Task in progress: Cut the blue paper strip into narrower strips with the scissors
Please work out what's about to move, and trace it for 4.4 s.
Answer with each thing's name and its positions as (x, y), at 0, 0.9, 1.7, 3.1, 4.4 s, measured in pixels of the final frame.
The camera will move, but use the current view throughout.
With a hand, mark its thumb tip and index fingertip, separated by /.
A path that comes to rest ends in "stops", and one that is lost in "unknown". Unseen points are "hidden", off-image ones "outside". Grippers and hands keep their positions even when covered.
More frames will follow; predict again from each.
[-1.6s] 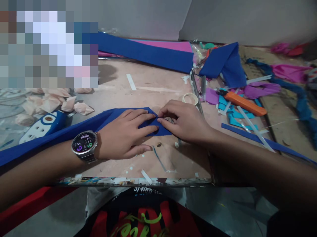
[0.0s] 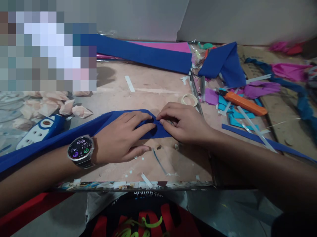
left hand: (150, 150)/(155, 126) (150, 145)/(154, 118) (148, 139)/(145, 110) (148, 145)/(150, 123) (149, 146)/(153, 120)
right hand: (162, 121)/(157, 121) (162, 121)/(157, 121) (161, 122)/(152, 120) (161, 122)/(148, 118) (163, 122)/(152, 120)

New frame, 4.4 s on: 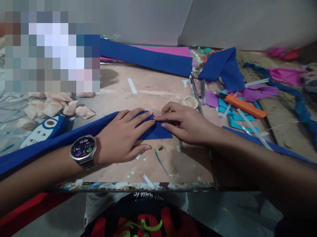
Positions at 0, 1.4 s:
right hand: (164, 123)/(154, 121) (173, 121)/(166, 130)

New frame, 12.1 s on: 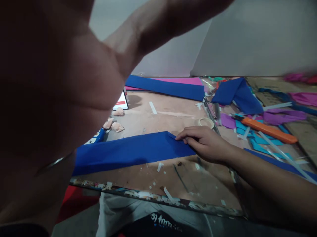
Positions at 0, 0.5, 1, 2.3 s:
long blue paper strip: (116, 151) (116, 154) (111, 164) (104, 149)
right hand: (186, 139)/(176, 142) (185, 139)/(176, 141) (185, 137)/(176, 134) (180, 141)/(179, 142)

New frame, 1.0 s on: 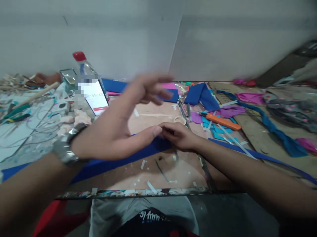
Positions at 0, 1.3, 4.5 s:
long blue paper strip: (94, 168) (85, 154) (104, 126)
left hand: (160, 127)/(166, 91) (147, 134)/(152, 127) (71, 110)/(77, 112)
right hand: (163, 134)/(155, 132) (158, 138)/(158, 138) (166, 120)/(169, 125)

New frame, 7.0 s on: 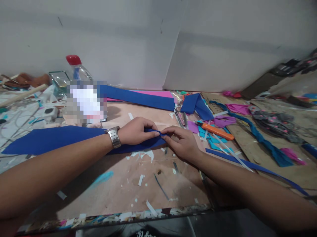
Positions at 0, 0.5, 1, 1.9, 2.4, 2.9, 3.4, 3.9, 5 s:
long blue paper strip: (82, 134) (83, 134) (83, 134) (75, 136) (82, 148) (82, 148) (81, 149) (81, 148) (79, 144)
left hand: (159, 133)/(158, 135) (160, 134)/(159, 137) (161, 134)/(159, 138) (162, 137)/(160, 138) (162, 137)/(161, 138) (162, 137)/(161, 138) (162, 139)/(160, 140) (162, 142)/(160, 144) (160, 138)/(158, 141)
right hand: (162, 135)/(160, 133) (162, 135)/(161, 135) (164, 135)/(161, 134) (163, 136)/(162, 136) (163, 135)/(162, 136) (163, 136)/(161, 137) (163, 138)/(163, 140) (163, 140)/(161, 142) (162, 138)/(160, 141)

